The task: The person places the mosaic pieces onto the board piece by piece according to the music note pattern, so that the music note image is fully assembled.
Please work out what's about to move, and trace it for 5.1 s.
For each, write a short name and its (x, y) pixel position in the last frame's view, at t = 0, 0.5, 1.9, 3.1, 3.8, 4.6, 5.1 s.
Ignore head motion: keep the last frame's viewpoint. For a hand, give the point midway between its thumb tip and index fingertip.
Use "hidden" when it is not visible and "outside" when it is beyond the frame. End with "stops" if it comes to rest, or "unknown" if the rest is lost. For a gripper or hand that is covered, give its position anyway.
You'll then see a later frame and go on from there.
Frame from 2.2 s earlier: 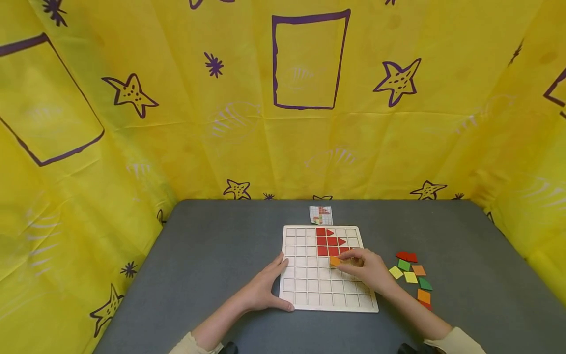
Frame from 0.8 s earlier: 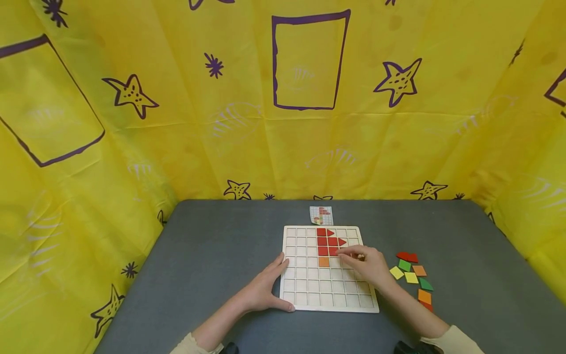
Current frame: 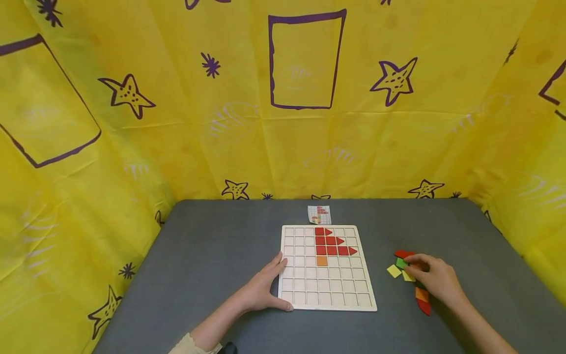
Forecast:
light green square tile: (401, 264) (399, 261) (322, 272) stops
pale orange square tile: (417, 269) (417, 269) (417, 269) hidden (413, 266) (398, 262) (371, 264)
right hand: (403, 267) (399, 265) (323, 278) (393, 270) (413, 269) (398, 265) (371, 267)

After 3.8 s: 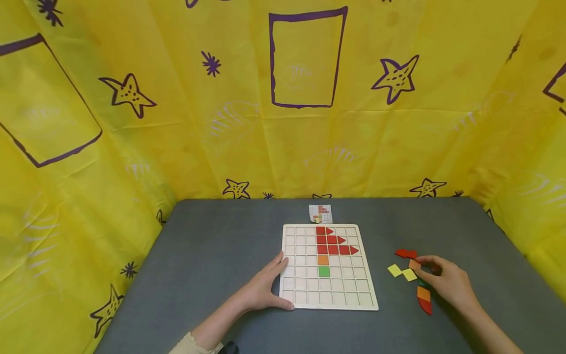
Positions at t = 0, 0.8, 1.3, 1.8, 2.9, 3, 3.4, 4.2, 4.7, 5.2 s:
pale orange square tile: (415, 265) (399, 261) (373, 264) (367, 266) (381, 264) stops
orange square tile: (424, 293) (424, 293) (424, 293) (424, 293) (424, 293) (424, 293) (424, 293) (417, 288) (372, 275) (330, 284)
right hand: (415, 268) (400, 264) (373, 267) (367, 269) (384, 266) (391, 266) (419, 291) (419, 295) (374, 280) (331, 289)

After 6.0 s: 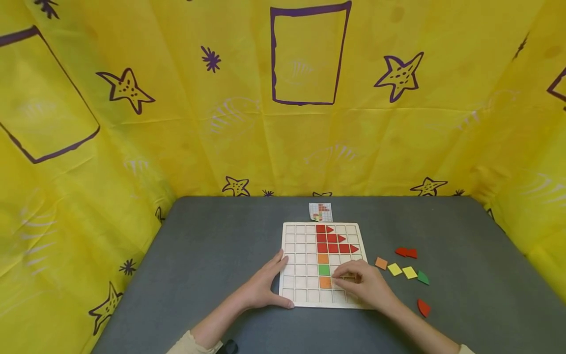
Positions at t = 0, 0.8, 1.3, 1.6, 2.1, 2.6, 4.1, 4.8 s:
red quarter-circle tile: (424, 308) (424, 308) (422, 306) (406, 299) (402, 294) (362, 286) (326, 295) (325, 296)
right hand: (332, 283) (405, 283) (418, 311) (404, 301) (399, 295) (361, 290) (327, 295) (370, 276)

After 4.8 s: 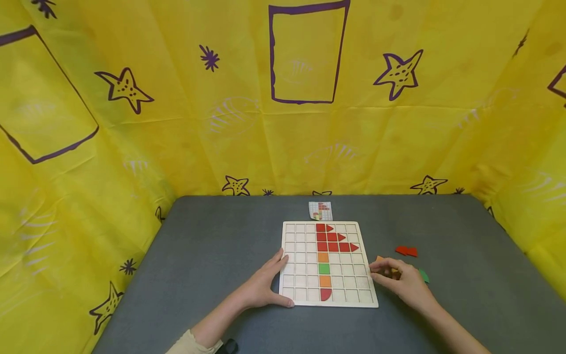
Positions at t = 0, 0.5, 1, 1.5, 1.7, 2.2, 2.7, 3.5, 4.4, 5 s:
yellow square tile: (395, 267) (395, 268) (390, 267) (362, 269) (343, 272) (313, 281) stops
yellow square tile: (410, 270) (410, 270) (410, 270) (410, 270) (410, 270) (410, 270) (410, 270) hidden (401, 269) (356, 275)
right hand: (369, 274) (392, 272) (389, 271) (361, 272) (342, 276) (311, 285) (311, 285) (376, 272) (401, 275) (356, 280)

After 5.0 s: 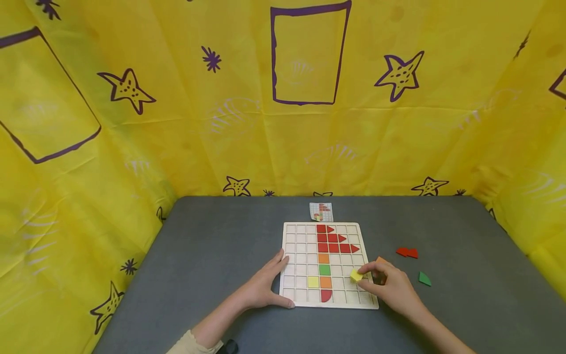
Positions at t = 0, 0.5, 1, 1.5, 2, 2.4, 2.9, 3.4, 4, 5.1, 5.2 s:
pale orange square tile: (381, 262) (381, 262) (381, 262) (381, 262) (381, 262) (381, 263) (369, 260) (316, 274) (301, 281) stops
yellow square tile: (356, 276) (320, 293) (314, 294) stops
right hand: (356, 281) (320, 299) (314, 303) (345, 279) (377, 268) (382, 267) (368, 264) (315, 278) (299, 287) (321, 277) (338, 274)

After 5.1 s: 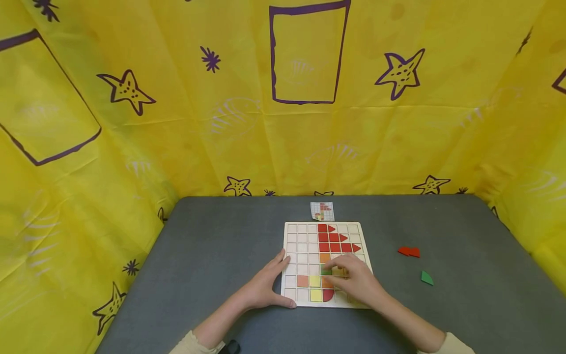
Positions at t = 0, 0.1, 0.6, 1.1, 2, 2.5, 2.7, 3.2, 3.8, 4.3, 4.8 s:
dark green quarter-circle tile: (426, 278) (426, 278) (426, 278) (415, 277) (403, 274) (391, 273) (376, 271) (328, 280) (304, 294) stops
right hand: (322, 277) (339, 273) (417, 275) (417, 278) (404, 279) (391, 276) (376, 275) (329, 286) (302, 301) (300, 298) (319, 282)

